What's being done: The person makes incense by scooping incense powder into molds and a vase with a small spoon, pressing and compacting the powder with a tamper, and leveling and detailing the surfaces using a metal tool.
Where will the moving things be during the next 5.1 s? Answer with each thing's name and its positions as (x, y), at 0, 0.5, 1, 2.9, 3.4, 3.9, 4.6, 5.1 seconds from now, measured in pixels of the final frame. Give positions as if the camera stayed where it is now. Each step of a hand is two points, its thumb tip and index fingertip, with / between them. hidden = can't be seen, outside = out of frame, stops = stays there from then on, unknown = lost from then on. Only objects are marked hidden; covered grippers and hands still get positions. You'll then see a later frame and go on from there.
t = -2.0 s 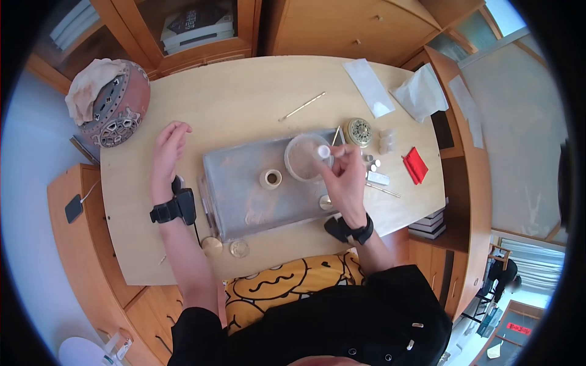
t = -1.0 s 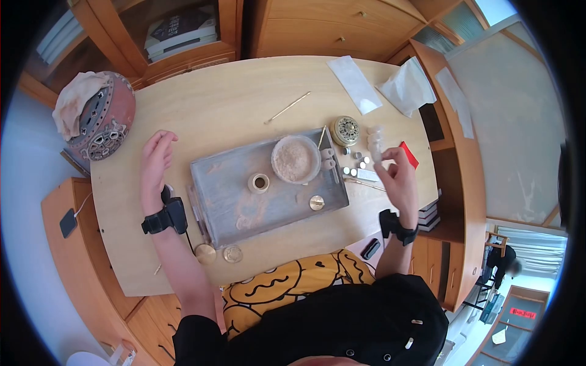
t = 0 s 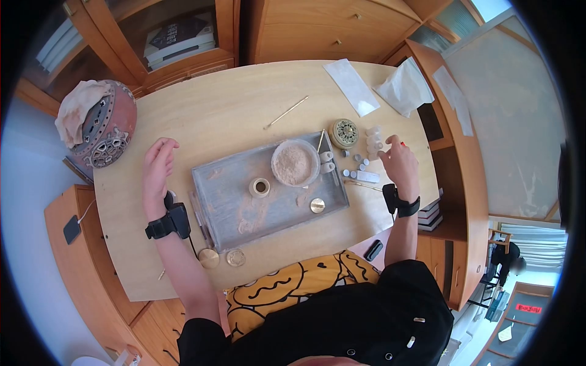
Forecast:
small clear glass vial: (328, 167) (328, 167) (328, 169) (319, 162) (319, 146) stops
right hand: (383, 155)/(390, 144) (335, 168)/(341, 161) (331, 170)/(335, 166) (331, 166)/(329, 156) (312, 156)/(319, 138) (310, 161)/(325, 139) (316, 161)/(331, 138) (313, 162)/(328, 142)

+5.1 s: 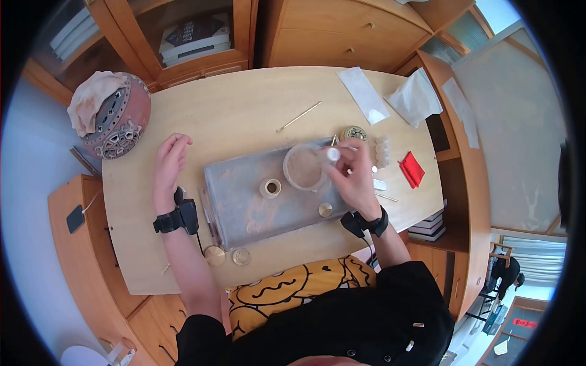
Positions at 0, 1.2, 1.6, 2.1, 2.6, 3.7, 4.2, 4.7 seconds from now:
small clear glass vial: (329, 155) (334, 151) (333, 156) (327, 165) (333, 156) (335, 164) (332, 167) (337, 168)
right hand: (324, 166)/(340, 148) (335, 160)/(333, 149) (324, 165)/(343, 140) (318, 168)/(333, 146) (323, 168)/(336, 145) (324, 171)/(342, 149) stops

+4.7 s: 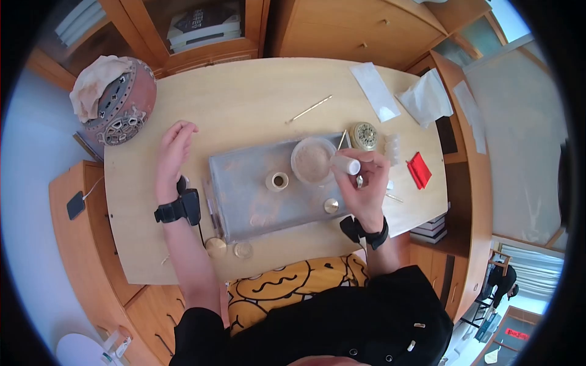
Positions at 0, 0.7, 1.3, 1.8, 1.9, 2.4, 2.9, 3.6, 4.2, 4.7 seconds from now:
small clear glass vial: (346, 165) (345, 160) (349, 164) (344, 150) (348, 150) (353, 147) (349, 150) (335, 149) (329, 156) (339, 149)
right hand: (332, 169)/(351, 151) (335, 168)/(354, 151) (336, 168)/(359, 158) (340, 160)/(345, 147) (347, 159)/(342, 147) (362, 148)/(352, 143) (339, 158)/(360, 143) (328, 162)/(346, 142) stops

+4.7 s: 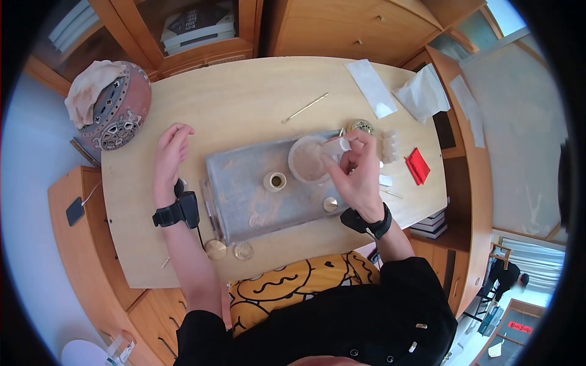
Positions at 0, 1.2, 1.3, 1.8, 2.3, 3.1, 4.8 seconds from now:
small clear glass vial: (336, 146) (351, 159) (327, 158) (342, 153) (328, 153) (350, 145) (392, 166)
right hand: (326, 159)/(347, 138) (330, 165)/(340, 150) (329, 165)/(340, 148) (329, 163)/(343, 145) (332, 162)/(348, 144) (341, 154)/(345, 142) (396, 166)/(403, 153)

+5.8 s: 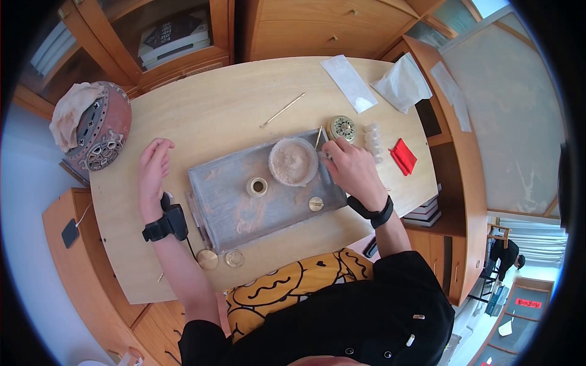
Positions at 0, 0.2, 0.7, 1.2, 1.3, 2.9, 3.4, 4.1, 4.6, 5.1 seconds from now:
small clear glass vial: (324, 156) (330, 151) (318, 159) (318, 160) (318, 158) (315, 152) (321, 151) (323, 143) (322, 143) (316, 148)
right hand: (328, 159)/(329, 152) (336, 154)/(340, 147) (331, 164)/(337, 157) (326, 169)/(333, 166) (325, 164)/(331, 163) (305, 163)/(323, 149) (309, 158)/(329, 145) (312, 153)/(332, 140) (307, 158)/(325, 145) (311, 157)/(329, 146)

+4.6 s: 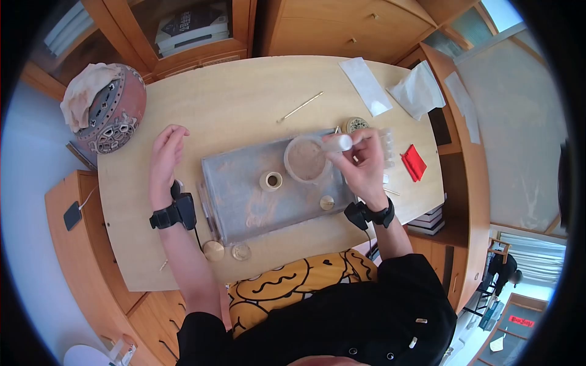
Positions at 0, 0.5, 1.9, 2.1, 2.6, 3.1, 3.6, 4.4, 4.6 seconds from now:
small clear glass vial: (338, 143) (331, 147) (338, 136) (344, 128) (318, 154) (329, 144) (347, 128) (330, 156) (322, 153)
right hand: (324, 156)/(343, 144) (327, 156)/(346, 146) (333, 148)/(345, 139) (348, 143)/(344, 136) (324, 158)/(341, 147) (328, 154)/(342, 146) (357, 134)/(347, 131) (328, 162)/(344, 150) (328, 159)/(345, 152)

